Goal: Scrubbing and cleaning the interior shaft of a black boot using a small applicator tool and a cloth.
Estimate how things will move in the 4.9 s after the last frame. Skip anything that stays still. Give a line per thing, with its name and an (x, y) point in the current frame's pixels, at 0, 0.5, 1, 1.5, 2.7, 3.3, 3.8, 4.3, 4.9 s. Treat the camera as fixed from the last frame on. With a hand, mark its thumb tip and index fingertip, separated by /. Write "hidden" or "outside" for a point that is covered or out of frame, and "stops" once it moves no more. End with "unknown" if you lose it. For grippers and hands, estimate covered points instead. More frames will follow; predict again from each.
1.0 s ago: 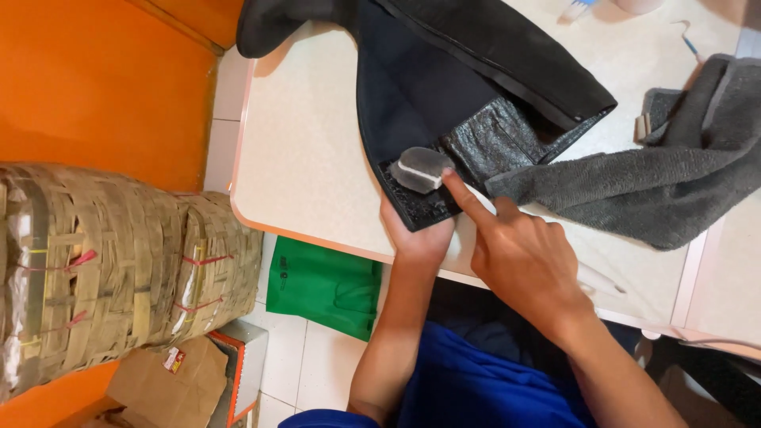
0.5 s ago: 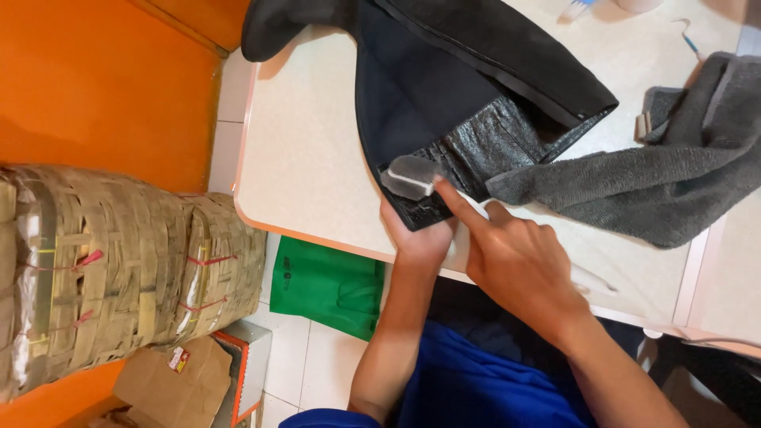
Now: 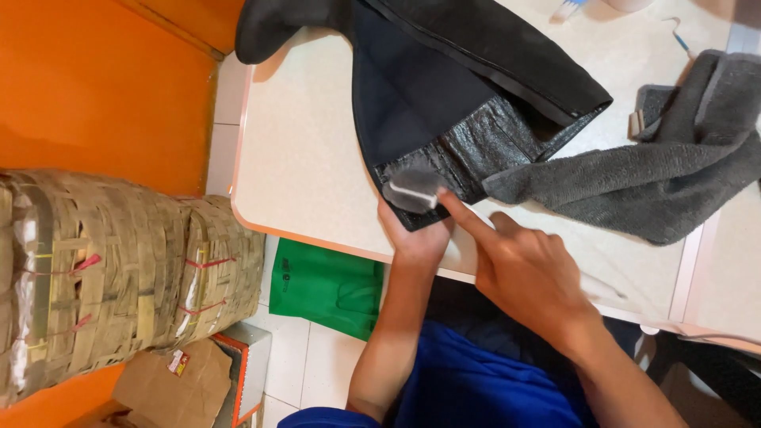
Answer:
white-handled scrub brush with gray head: (421, 191) (441, 217) (457, 226) (452, 212) (466, 218) (467, 218) (459, 225) (448, 217) (449, 228)
left hand: (419, 193)/(401, 175) (396, 188)/(411, 183) (439, 205)/(399, 175) (447, 205)/(398, 178) (445, 193)/(421, 161) (399, 178)/(414, 156) (395, 170)/(408, 151) (393, 171)/(407, 156) (399, 180)/(416, 161)
right hand: (488, 250)/(447, 193) (507, 265)/(467, 210) (521, 276)/(480, 223) (516, 276)/(475, 212) (524, 288)/(485, 218) (525, 288)/(489, 217) (524, 288)/(482, 223) (510, 280)/(472, 216) (513, 283)/(471, 226)

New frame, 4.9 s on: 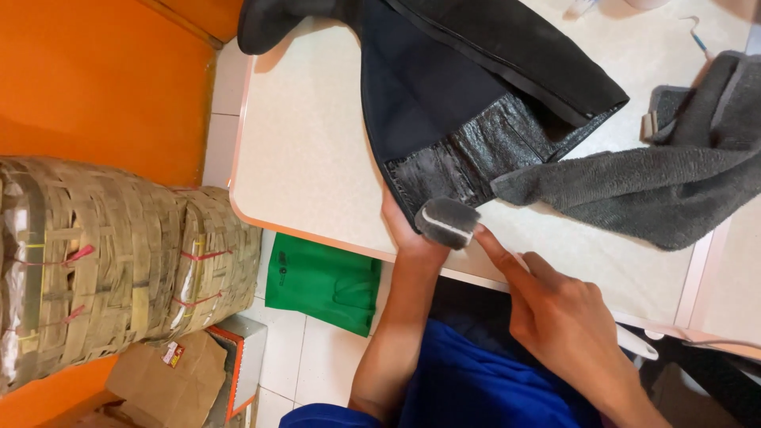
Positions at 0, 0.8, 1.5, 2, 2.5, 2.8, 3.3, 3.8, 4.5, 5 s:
white-handled scrub brush with gray head: (454, 225) (444, 181) (444, 170) (439, 160) (451, 197) (443, 200) (425, 189) (415, 178) (458, 204) (452, 183)
left hand: (403, 174)/(420, 154) (403, 167)/(414, 148) (400, 163)/(415, 139) (402, 162)/(420, 140) (419, 173)/(409, 141) (390, 159)/(407, 138) (394, 166)/(409, 154) (393, 175)/(411, 164) (398, 164)/(418, 145) (418, 172)/(422, 145)
right hand: (519, 281)/(478, 223) (504, 251)/(470, 189) (507, 246)/(468, 180) (506, 240)/(468, 169) (511, 258)/(480, 197) (507, 259)/(473, 204) (495, 253)/(456, 195) (491, 238)/(447, 181) (524, 264)/(487, 202) (520, 257)/(477, 193)

